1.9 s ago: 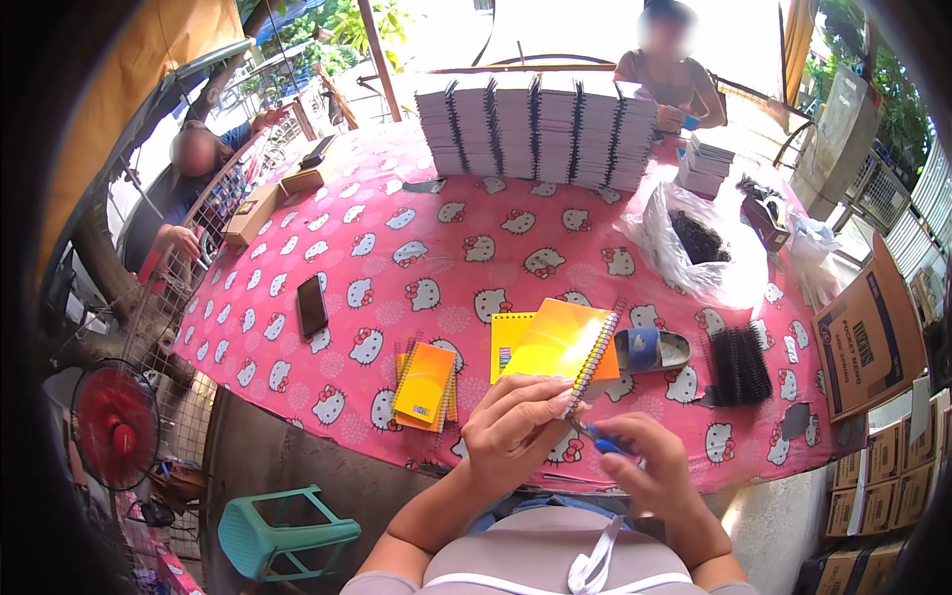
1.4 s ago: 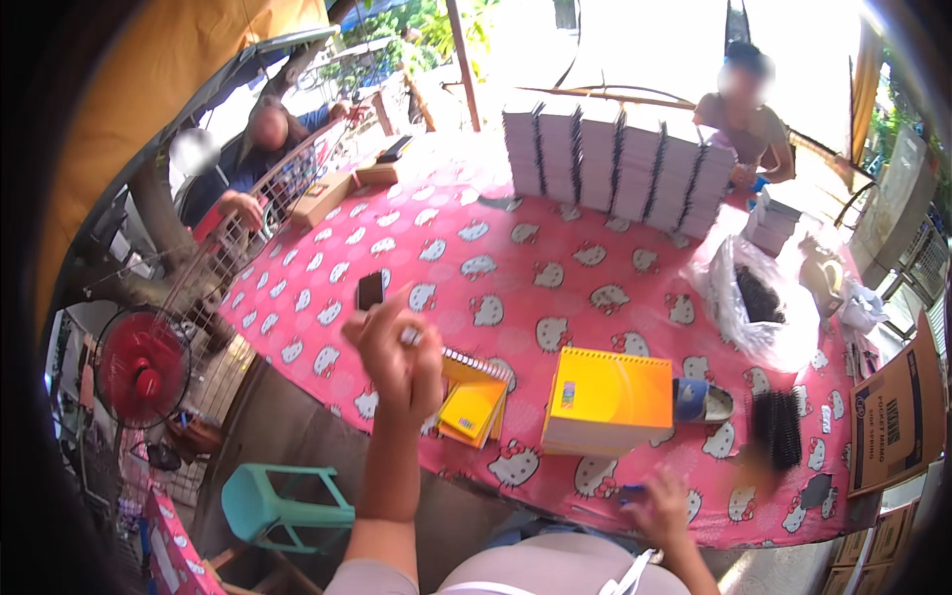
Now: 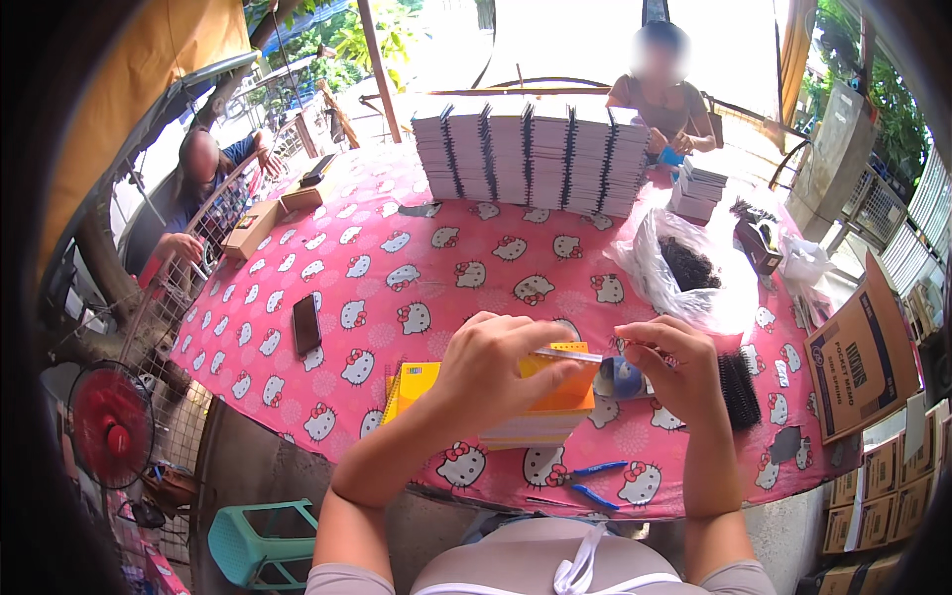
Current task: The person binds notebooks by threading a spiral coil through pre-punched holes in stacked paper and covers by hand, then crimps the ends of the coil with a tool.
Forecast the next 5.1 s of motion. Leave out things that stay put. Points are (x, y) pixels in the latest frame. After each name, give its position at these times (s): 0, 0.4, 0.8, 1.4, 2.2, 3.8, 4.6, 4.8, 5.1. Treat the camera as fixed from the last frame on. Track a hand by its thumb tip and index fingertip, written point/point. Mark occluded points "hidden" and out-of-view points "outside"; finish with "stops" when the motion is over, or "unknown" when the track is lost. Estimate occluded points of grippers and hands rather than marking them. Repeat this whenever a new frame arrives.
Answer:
blue-handled pliers: (591, 482) (591, 482) (591, 482) (591, 482) (591, 482) (591, 482) (588, 450) (589, 452) (573, 456)
yellow-orange notebook: (547, 366) (538, 363) (545, 369) (513, 383) (528, 383) (530, 373) (525, 374) stops
black spiral coil: (631, 347) (611, 355) (601, 367) (594, 376) (623, 373) (578, 348) (566, 375) (566, 371) (561, 378)
left hand: (565, 360)/(561, 345) (567, 372)/(560, 356) (563, 377)/(559, 353) (574, 390)/(569, 365) (586, 373)/(568, 346) (528, 361)/(516, 336) (556, 425)/(546, 414) (552, 427)/(543, 415) (548, 428)/(540, 423)
right hand: (627, 351)/(620, 330) (600, 378)/(599, 348) (599, 375)/(608, 354) (603, 374)/(608, 371) (640, 381)/(650, 354) (652, 378)/(662, 351) (581, 470)/(600, 425) (580, 477)/(596, 428) (584, 470)/(576, 454)

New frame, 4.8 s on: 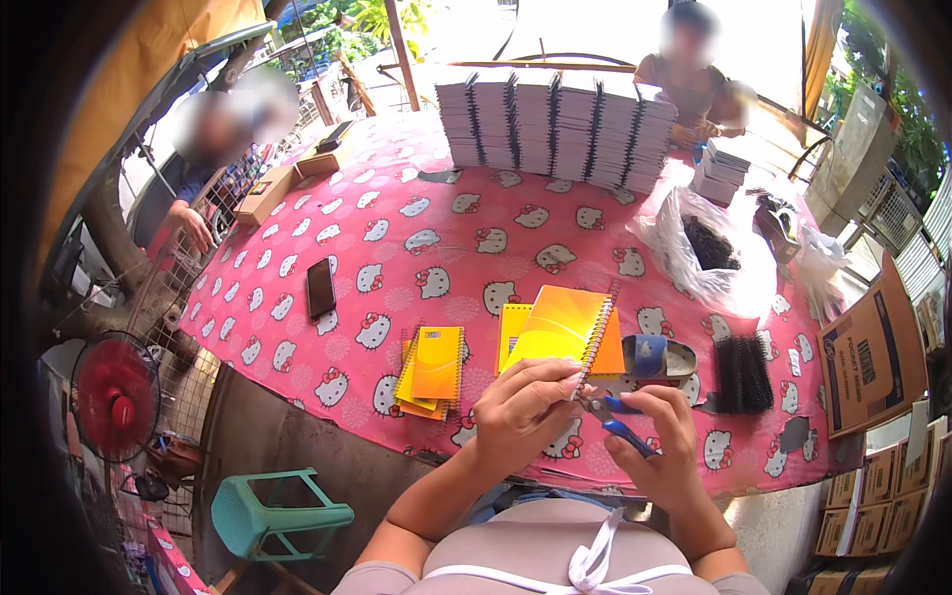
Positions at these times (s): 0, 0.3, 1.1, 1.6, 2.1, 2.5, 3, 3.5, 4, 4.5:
blue-handled pliers: (619, 419) (601, 423) (593, 451) stops
yellow-orange notebook: (561, 333) (559, 337) (429, 360) stops
yellow-orange notebook: (515, 332) (515, 332) (515, 332) (585, 331) (588, 327) (572, 318) stops
black spiral coil: hidden hidden (721, 366) (720, 333) (666, 316) (655, 315) (646, 313) (643, 313) (632, 316) (620, 315)
left hand: (581, 393)/(574, 378) (578, 394)/(571, 386) (448, 290)/(443, 279) (585, 314)/(584, 302) (612, 318)/(600, 308) (608, 319)/(597, 306) (595, 319)/(591, 301) (589, 319)/(593, 300) (589, 321)/(593, 302) (594, 324)/(594, 284)
right hand: (605, 446)/(625, 396) (610, 440)/(601, 422) (705, 373)/(718, 371) (703, 346)/(707, 323) (651, 321)/(652, 301) (650, 316)/(639, 304) (632, 331)/(644, 301) (625, 320)/(638, 298) (609, 329)/(628, 303) (617, 315)/(623, 304)

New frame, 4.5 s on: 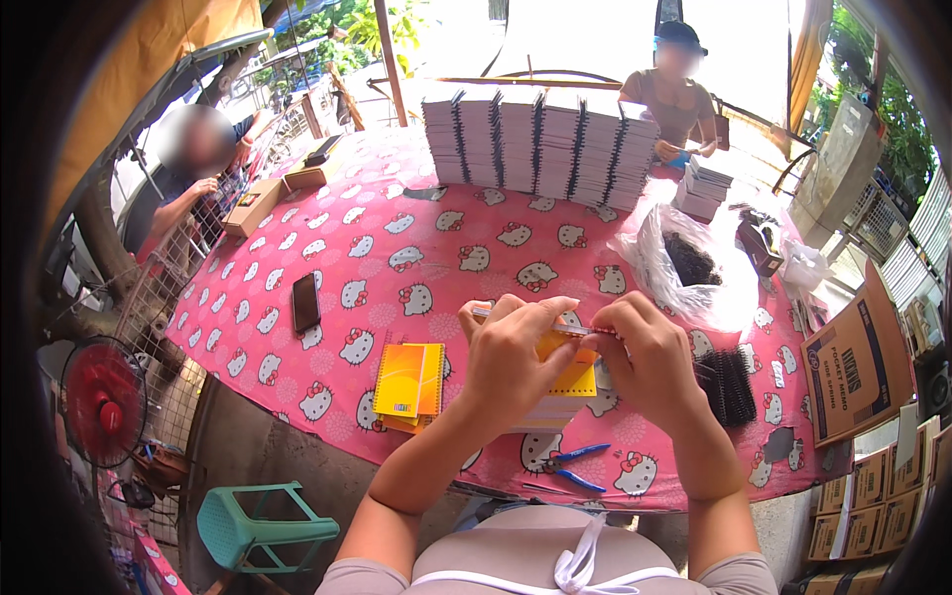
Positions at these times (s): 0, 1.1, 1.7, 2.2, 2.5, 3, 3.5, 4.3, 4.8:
blue slide sandal: hidden (708, 301) (598, 278) (620, 384) stops
yellow-orange notebook: (552, 336) (571, 358) (548, 358) (561, 355) (552, 355) (566, 349) (564, 353) (538, 350) (536, 348)
black spiral coil: (598, 333) (634, 355) (572, 338) (585, 343) (572, 339) (586, 330) (587, 328) (537, 325) (543, 330)
left hand: (572, 342)/(572, 303) (587, 354)/(583, 302) (504, 340)/(501, 310) (494, 343)/(491, 313) (501, 334)/(504, 307) (504, 333)/(513, 308) (517, 331)/(525, 308) (530, 338)/(524, 302) (526, 340)/(526, 316)
right hand: (594, 334)/(601, 323) (657, 328)/(651, 264) (601, 314)/(589, 250) (734, 296)/(735, 284) (844, 302)/(842, 298) (864, 289)/(868, 307) (834, 263)/(832, 292) (557, 334)/(554, 320) (544, 346)/(552, 310)

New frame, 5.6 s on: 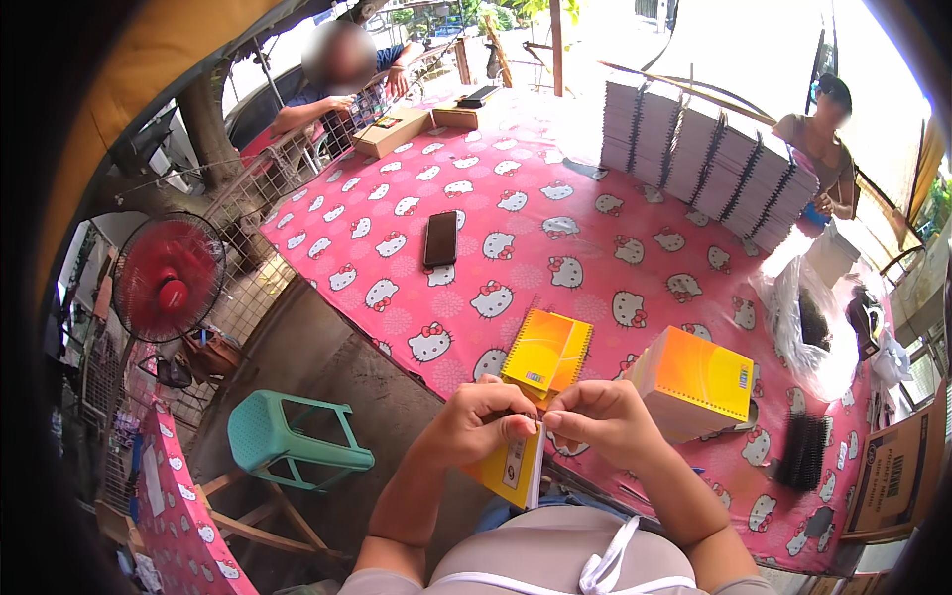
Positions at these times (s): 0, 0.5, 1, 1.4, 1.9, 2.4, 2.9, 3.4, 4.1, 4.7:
yellow-orange notebook: (506, 461) (472, 438) (541, 358) stops
stack of unbound yellow notebooks: (693, 384) (693, 384) (693, 384) (714, 379) (722, 385) (751, 383) (730, 388) (741, 366) (739, 374) (733, 408)
black spiral coil: (538, 446) (553, 397) (561, 368) (575, 361) hidden hidden hidden hidden hidden hidden
left hand: (538, 430)/(533, 423) (512, 402)/(527, 398) (538, 360)/(527, 321) (651, 366)/(669, 350) (651, 382)/(663, 344) (678, 362)/(652, 288) (657, 377)/(659, 346) (712, 375)/(676, 276) (718, 412)/(688, 297) (676, 355)/(643, 307)
right hand: (548, 416)/(548, 419) (509, 433)/(498, 399) (621, 421)/(656, 374) (758, 379)/(727, 391) (754, 383)/(733, 387) (779, 393)/(767, 372) (763, 387)/(747, 381) (748, 409)/(775, 354) (736, 402)/(812, 335) (720, 394)/(699, 353)

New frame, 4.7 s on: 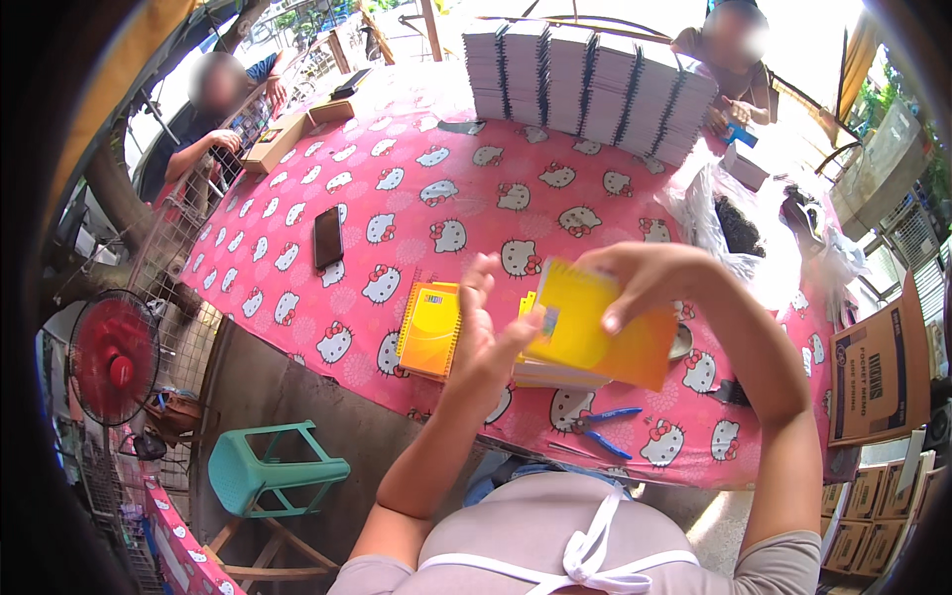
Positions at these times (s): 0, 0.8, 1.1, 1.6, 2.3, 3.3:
yellow-orange notebook: (602, 327) (610, 306) (594, 315) (606, 308) (611, 312) (599, 303)
black spiral coil: hidden hidden hidden (733, 352) (690, 324) (671, 313)
left hand: (531, 308)/(494, 262) (567, 317)/(570, 262) (609, 325)/(615, 294) (631, 305)/(625, 292) (631, 321)/(630, 306) (624, 321)/(636, 262)
right hand: (599, 339)/(578, 294) (637, 316)/(659, 292) (629, 331)/(644, 307) (743, 334)/(746, 331) (679, 342)/(676, 316) (663, 315)/(673, 297)

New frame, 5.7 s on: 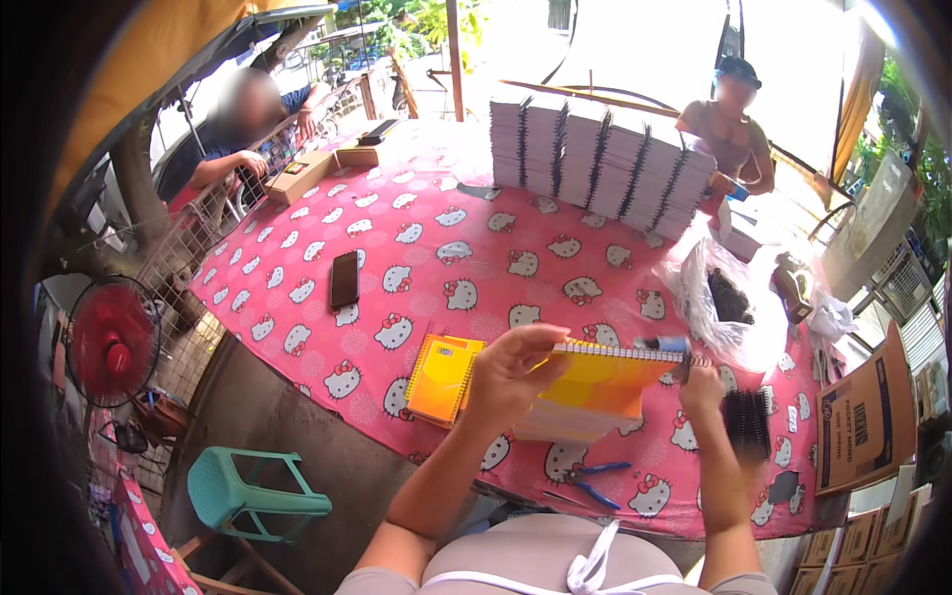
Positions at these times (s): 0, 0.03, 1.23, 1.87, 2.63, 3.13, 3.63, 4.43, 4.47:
blue-handled pliers: (593, 480) (593, 480) (612, 475) (590, 474) (607, 478) stops
blue slide sandal: (672, 358) (669, 370) (665, 397) stops
yellow-orange notebook: (610, 369) (601, 372) (603, 384) (424, 379) (414, 376) stops
yellow-orange notebook: (595, 399) (595, 399) (595, 399) (595, 399) (590, 372) (601, 378) (614, 379) (605, 374) (603, 375)
black spiral coil: (625, 353) (624, 354) (635, 397) (400, 380) (391, 377) stops
black spiral coil: hidden hidden hidden hidden hidden hidden (723, 389) (708, 371) (690, 371)
left hand: (559, 365)/(557, 333) (565, 362)/(561, 333) (590, 435)/(589, 425) (417, 398)/(393, 400) (538, 365)/(507, 335) (592, 387)/(594, 332) (618, 383)/(619, 364) (635, 388)/(629, 366) (634, 390)/(629, 370)
right hand: (669, 374)/(680, 348) (666, 394)/(681, 368) (622, 473)/(604, 468) (585, 483)/(599, 458) (626, 380)/(628, 369) (620, 393)/(629, 368) (698, 388)/(709, 380) (689, 381)/(691, 367) (678, 380)/(680, 365)

